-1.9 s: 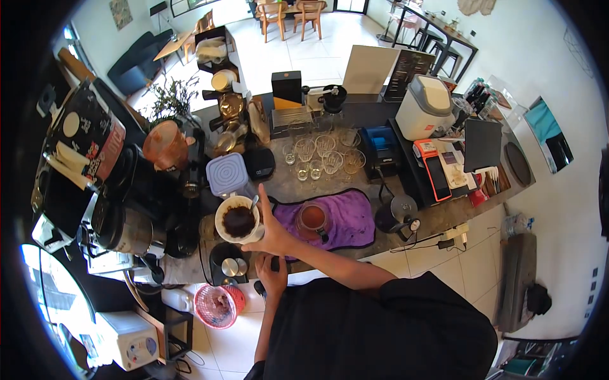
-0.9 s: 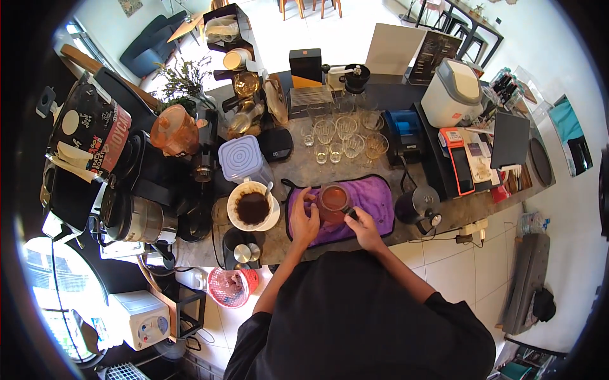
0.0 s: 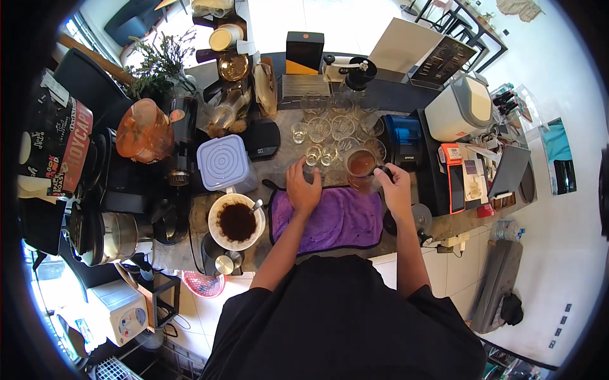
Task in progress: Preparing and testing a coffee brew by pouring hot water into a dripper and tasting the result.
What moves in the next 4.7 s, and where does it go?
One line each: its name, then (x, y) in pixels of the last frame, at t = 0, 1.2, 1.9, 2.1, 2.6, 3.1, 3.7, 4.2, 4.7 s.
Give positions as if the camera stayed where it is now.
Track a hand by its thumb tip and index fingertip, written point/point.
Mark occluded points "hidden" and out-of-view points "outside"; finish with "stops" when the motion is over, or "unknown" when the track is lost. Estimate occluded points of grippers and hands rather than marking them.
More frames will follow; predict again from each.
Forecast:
glass coffee server with black handle: (363, 168) (350, 162) (352, 162) (351, 162) (350, 160) (352, 160) (346, 156) (329, 155) (328, 154)
right hand: (376, 170)/(380, 181) (354, 155)/(361, 160) (351, 151)/(361, 156) (351, 149)/(363, 153) (349, 147)/(364, 146) (350, 146)/(365, 144) (350, 141)/(363, 145) (330, 141)/(341, 139) (327, 142)/(339, 138)

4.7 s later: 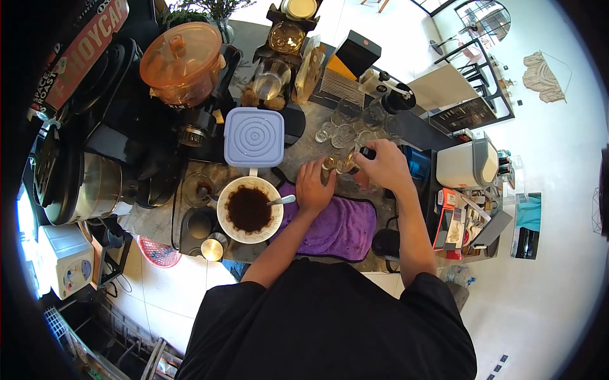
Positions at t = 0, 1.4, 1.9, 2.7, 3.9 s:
glass coffee server with black handle: (358, 167) (367, 156) (358, 132) (349, 129) (348, 128)
right hand: (357, 155)/(366, 153) (379, 143)/(378, 148) (362, 123)/(370, 119) (346, 125)/(354, 111) (347, 125)/(357, 114)

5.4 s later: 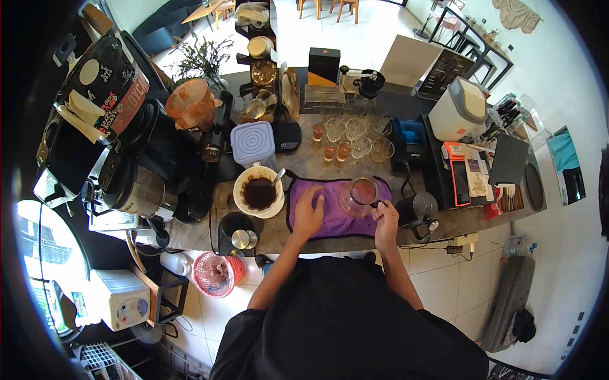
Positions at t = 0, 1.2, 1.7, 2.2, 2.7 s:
white coffee dripper with filter and spoon: (259, 192) (258, 191) (260, 190) (270, 191) (330, 195)
glass coffee server with black handle: (361, 196) (336, 202) (327, 209) (327, 209) hidden
left hand: (322, 197)/(321, 188) (275, 201)/(243, 184) (278, 198)/(244, 183) (288, 201)/(253, 181) (342, 212)/(315, 183)
right hand: (380, 203)/(381, 212) (353, 211)/(352, 217) (345, 215)/(346, 223) stops

